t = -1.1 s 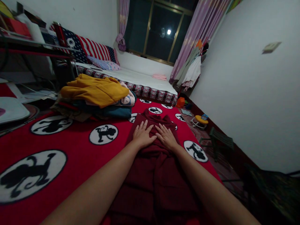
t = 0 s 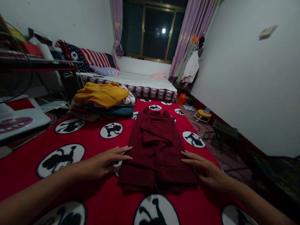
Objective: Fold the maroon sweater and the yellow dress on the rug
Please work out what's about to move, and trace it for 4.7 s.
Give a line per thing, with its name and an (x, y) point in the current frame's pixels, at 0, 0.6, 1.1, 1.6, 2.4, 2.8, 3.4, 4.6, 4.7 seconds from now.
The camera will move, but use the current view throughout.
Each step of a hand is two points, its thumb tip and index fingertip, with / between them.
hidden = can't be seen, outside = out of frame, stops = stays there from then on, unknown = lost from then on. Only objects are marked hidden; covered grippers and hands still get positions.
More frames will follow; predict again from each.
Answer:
maroon sweater: (157, 149) (158, 154) (156, 129) (157, 133) stops
left hand: (117, 166)/(133, 159) (122, 171)/(131, 178) (139, 113)/(136, 114) (141, 129)/(144, 125) (153, 126)/(152, 120) (145, 122)/(144, 117) (156, 121)/(155, 118) (148, 128)/(145, 122) (143, 133)/(139, 126)
right hand: (194, 170)/(181, 160) (184, 183)/(174, 175) (177, 123)/(177, 122) (174, 129)/(174, 122) (161, 128)/(163, 122) (171, 126)/(174, 123) (157, 122)/(158, 119) (161, 123)/(159, 120) (160, 123)/(160, 121)

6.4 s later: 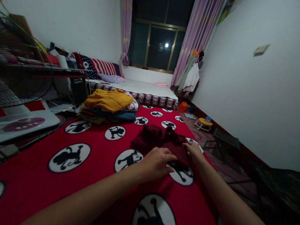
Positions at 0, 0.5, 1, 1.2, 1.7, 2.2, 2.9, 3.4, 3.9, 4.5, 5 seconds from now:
maroon sweater: (162, 141) (162, 142) (161, 143) (161, 142) (162, 145) (157, 143) (155, 142) (158, 144) (160, 143) stops
left hand: (174, 168)/(179, 160) (141, 138)/(150, 126) (147, 128)/(144, 124) (143, 136)/(143, 131) (140, 140)/(142, 135) (144, 145)/(149, 144) (138, 134)/(138, 140) (148, 148)/(151, 142) (145, 144)/(148, 143) (145, 135)/(141, 126) (144, 136)/(138, 131)
right hand: (183, 142)/(183, 143) (181, 143)/(177, 135) (184, 137)/(184, 137) (180, 146)/(180, 140) (182, 146)/(181, 142) (151, 122)/(145, 122) (151, 113)/(154, 118) (146, 130)/(145, 124) (157, 124)/(155, 120) (177, 140)/(185, 137) (178, 135)/(185, 133)

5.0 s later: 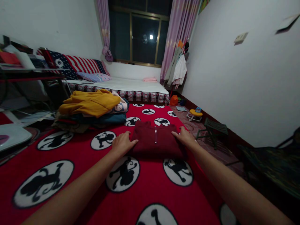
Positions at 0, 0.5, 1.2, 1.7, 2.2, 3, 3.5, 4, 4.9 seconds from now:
maroon sweater: (156, 141) (158, 138) (153, 132) (164, 103) (159, 109) stops
left hand: (137, 139)/(130, 134) (144, 136)/(144, 131) (160, 154)/(167, 154) (139, 137)/(143, 136) stops
right hand: (172, 131)/(179, 128) (172, 130)/(173, 124) (154, 133)/(155, 135) (168, 100)/(169, 104) (154, 115)/(158, 109) (142, 113)/(144, 108) (160, 108)/(163, 107) (155, 125)/(160, 121) (152, 133)/(156, 128)

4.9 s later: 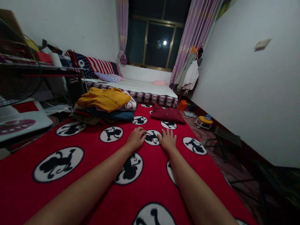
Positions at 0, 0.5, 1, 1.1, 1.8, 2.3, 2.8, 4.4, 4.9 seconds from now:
yellow dress: (105, 99) (105, 99) (105, 99) (105, 99) (105, 99) (105, 99) (107, 98) (125, 137) (143, 143)
left hand: (145, 135)/(147, 133) (156, 124)/(157, 121) (157, 119)/(157, 115) (156, 118)/(157, 116) (159, 128)/(156, 122) (153, 140)/(152, 135) (104, 98)/(100, 96) (135, 169)/(139, 168) (131, 147)/(132, 132)
right hand: (158, 133)/(162, 129) (168, 124)/(169, 122) (170, 119)/(174, 119) (170, 118)/(175, 118) (173, 126)/(178, 124) (160, 129)/(160, 127) (157, 131)/(156, 130) (157, 125)/(154, 123) unknown

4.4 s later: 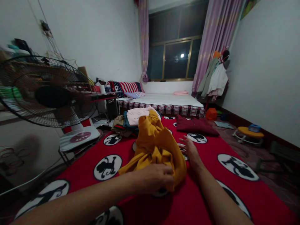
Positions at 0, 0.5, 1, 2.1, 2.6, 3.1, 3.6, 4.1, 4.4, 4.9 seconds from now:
yellow dress: (155, 150) (172, 157) (177, 191) (168, 150) (167, 149) (161, 151) (163, 151) (176, 165) (180, 191) (180, 186)
left hand: (167, 184)/(170, 184) (162, 160)/(161, 146) (152, 140)/(149, 137) unknown

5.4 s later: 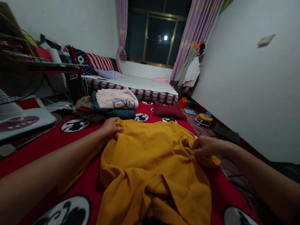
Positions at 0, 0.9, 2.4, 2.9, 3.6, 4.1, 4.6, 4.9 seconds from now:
yellow dress: (152, 166) (152, 156) (150, 144) (147, 153) (150, 170) (148, 171) stops
left hand: (124, 130)/(121, 119) (125, 106)/(130, 108) (89, 167)/(99, 174) unknown
right hand: (193, 152)/(199, 154) (190, 108)/(190, 108) unknown

